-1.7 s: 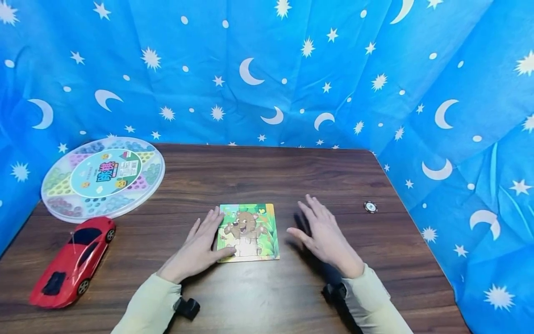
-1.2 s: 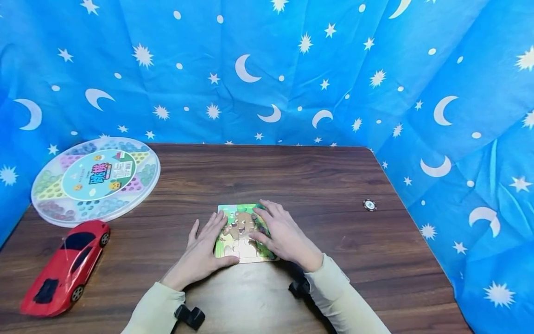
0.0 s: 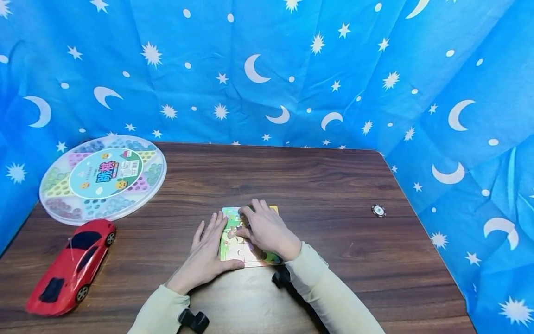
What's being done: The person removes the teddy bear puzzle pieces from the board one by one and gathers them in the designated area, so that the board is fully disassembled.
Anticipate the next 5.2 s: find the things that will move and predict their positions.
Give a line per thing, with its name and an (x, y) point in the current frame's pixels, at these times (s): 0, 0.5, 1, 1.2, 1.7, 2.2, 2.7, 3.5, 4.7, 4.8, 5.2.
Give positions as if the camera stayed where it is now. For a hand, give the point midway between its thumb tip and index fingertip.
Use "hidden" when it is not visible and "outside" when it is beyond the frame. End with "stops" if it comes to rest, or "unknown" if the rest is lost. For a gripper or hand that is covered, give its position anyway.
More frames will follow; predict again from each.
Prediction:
green and blue corner puzzle piece: (232, 216) (232, 216) (232, 216) (232, 216) (232, 216) (232, 216) (232, 217) (233, 217) (286, 210) (296, 215) (304, 217)
right hand: (241, 221) (239, 222) (240, 221) (242, 221) (247, 221) (247, 221) (245, 220) (240, 219) (291, 207) (300, 209) (309, 211)

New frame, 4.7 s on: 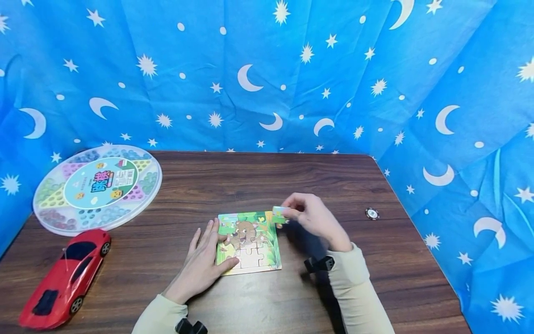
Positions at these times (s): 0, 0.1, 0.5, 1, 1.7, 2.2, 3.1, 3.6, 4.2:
green and blue corner puzzle piece: (280, 214) (290, 219) (298, 221) stops
right hand: (285, 211) (294, 213) (303, 215) (306, 215) (306, 216) (295, 208) (247, 226) stops

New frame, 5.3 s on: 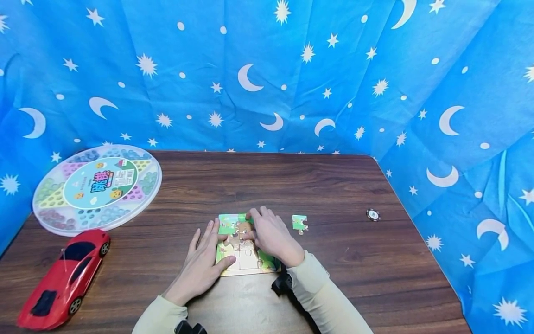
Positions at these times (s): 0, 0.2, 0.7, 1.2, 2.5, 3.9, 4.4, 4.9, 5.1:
bear head puzzle piece: (244, 223) (244, 223) (244, 223) (245, 223) (314, 215) (320, 223) stops
right hand: (254, 225) (255, 226) (254, 224) (251, 224) (315, 211) (327, 219) (325, 215) (298, 208) (278, 214)

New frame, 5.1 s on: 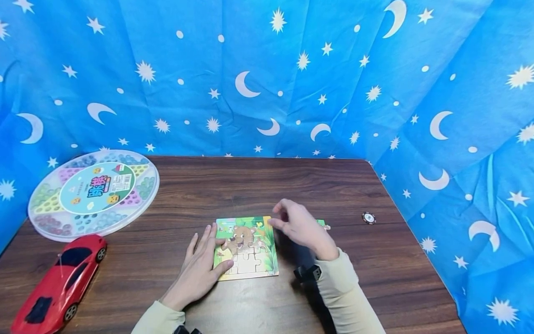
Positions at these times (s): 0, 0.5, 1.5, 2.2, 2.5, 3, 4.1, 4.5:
green and yellow corner puzzle piece: (259, 225) (259, 225) (259, 225) (260, 226) (259, 225) (259, 225) (299, 210) (337, 222)
right hand: (275, 217) (257, 233) (262, 235) (262, 234) (263, 233) (261, 232) (303, 208) (342, 216)

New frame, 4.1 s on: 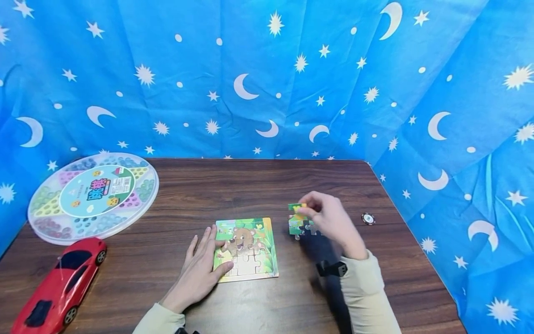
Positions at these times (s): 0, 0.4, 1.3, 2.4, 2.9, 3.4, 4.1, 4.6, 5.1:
green and yellow corner puzzle piece: (298, 211) (336, 223) (335, 227) stops
right hand: (302, 209) (341, 217) (342, 223) (333, 212) (304, 211) (279, 219) (263, 226) (259, 229) (256, 232)

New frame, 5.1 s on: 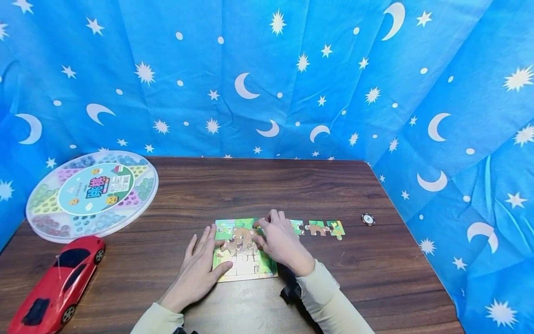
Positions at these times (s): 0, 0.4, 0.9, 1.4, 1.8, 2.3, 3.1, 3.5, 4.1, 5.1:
bear paw puzzle piece: (226, 248) (226, 248) (226, 248) (226, 248) (226, 248) (229, 247) (239, 240) (279, 252) (300, 258) (298, 257)
right hand: (256, 231) (246, 239) (238, 244) (239, 245) (238, 246) (237, 245) (251, 238) (284, 243) (308, 252) (306, 251)

